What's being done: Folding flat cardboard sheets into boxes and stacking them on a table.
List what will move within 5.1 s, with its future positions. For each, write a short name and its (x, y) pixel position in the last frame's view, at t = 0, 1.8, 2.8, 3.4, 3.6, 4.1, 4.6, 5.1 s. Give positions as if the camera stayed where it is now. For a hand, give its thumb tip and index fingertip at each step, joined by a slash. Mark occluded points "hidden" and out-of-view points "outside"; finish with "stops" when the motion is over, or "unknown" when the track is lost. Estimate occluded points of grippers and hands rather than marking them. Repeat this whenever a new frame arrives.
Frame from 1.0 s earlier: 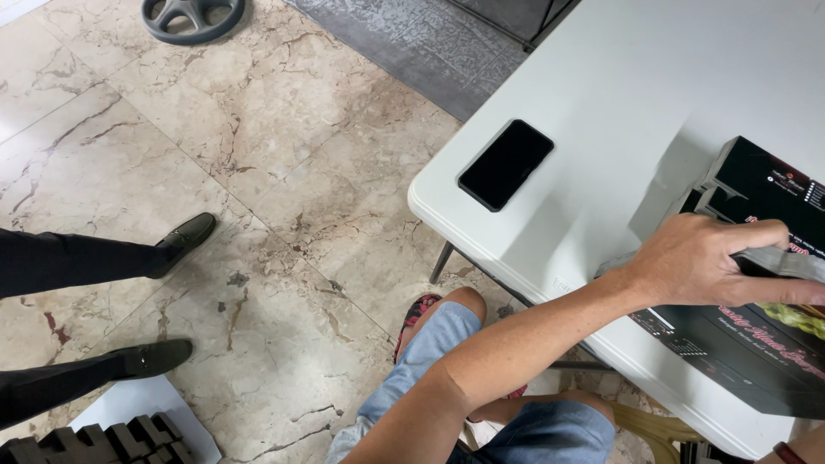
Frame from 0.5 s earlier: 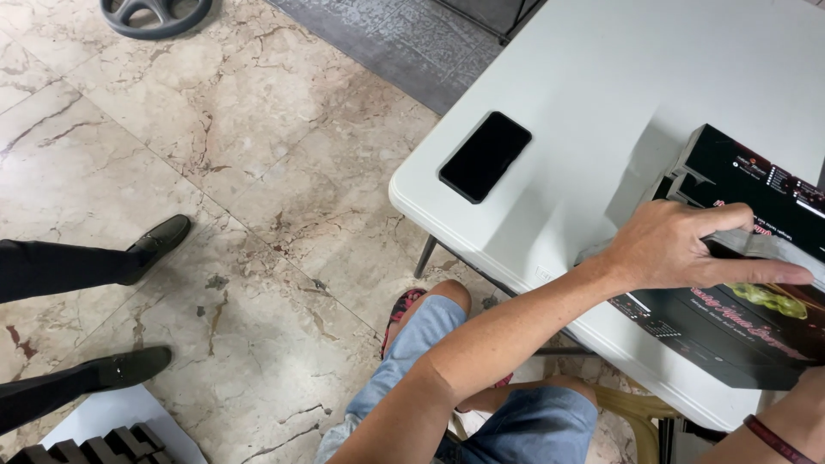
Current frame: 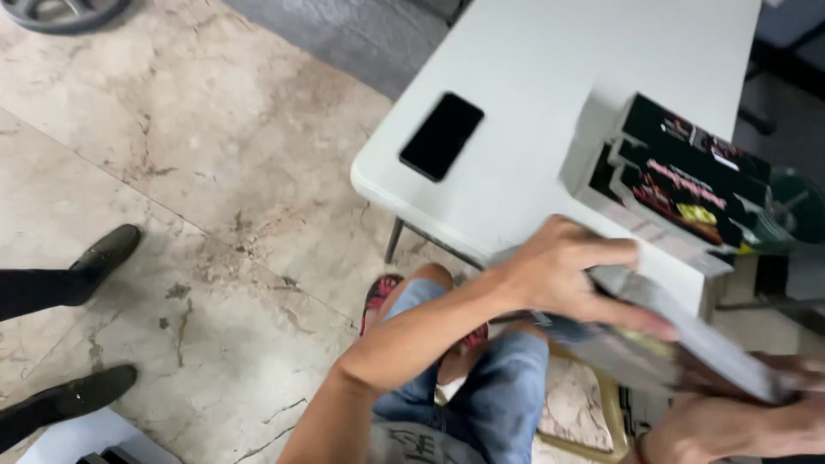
bunch of flat black printed cardboard sheets: (657, 342) (468, 361) (443, 358) (437, 375) (437, 380) (429, 380) stops
left hand: (661, 336)/(606, 287) (450, 347)/(398, 349) (419, 351)/(421, 347) (489, 314)/(436, 328) (487, 327)/(438, 339) (471, 335)/(453, 339) (468, 336)/(446, 341) (475, 326)/(456, 318)
right hand: (775, 372)/(804, 376) (542, 364)/(577, 331) (501, 330)/(513, 329) (467, 341)/(518, 332) (474, 354)/(503, 356) (466, 357)/(490, 354) (469, 359)/(491, 349) (475, 347)/(502, 338)

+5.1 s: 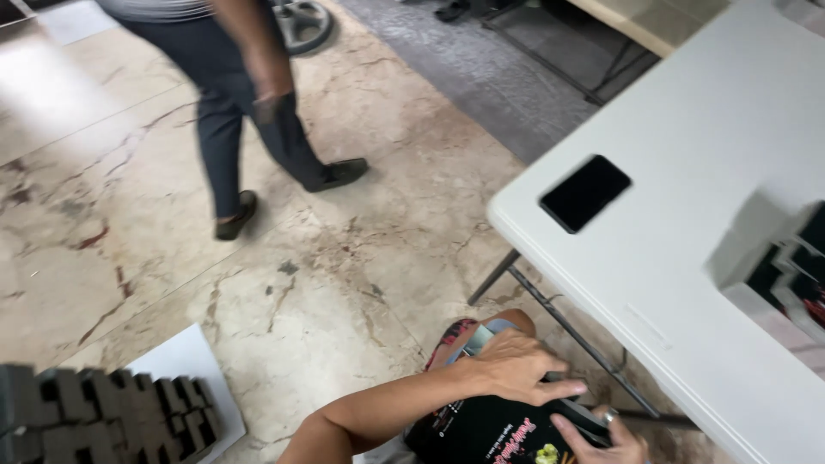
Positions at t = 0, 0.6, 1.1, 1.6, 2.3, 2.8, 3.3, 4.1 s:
left hand: (580, 388)/(554, 376) (273, 203)/(103, 202) (575, 386)/(596, 333) (578, 400)/(516, 377) (571, 396)/(512, 381) (566, 386)/(511, 377) (589, 411)/(553, 380) (575, 413)/(526, 397)
right hand: (557, 419)/(589, 420) (551, 410)/(586, 413) (546, 420)/(580, 424) (572, 436)/(556, 426) (549, 430)/(581, 439) (545, 432)/(575, 431) (548, 421)/(585, 432) (548, 432)/(577, 438)

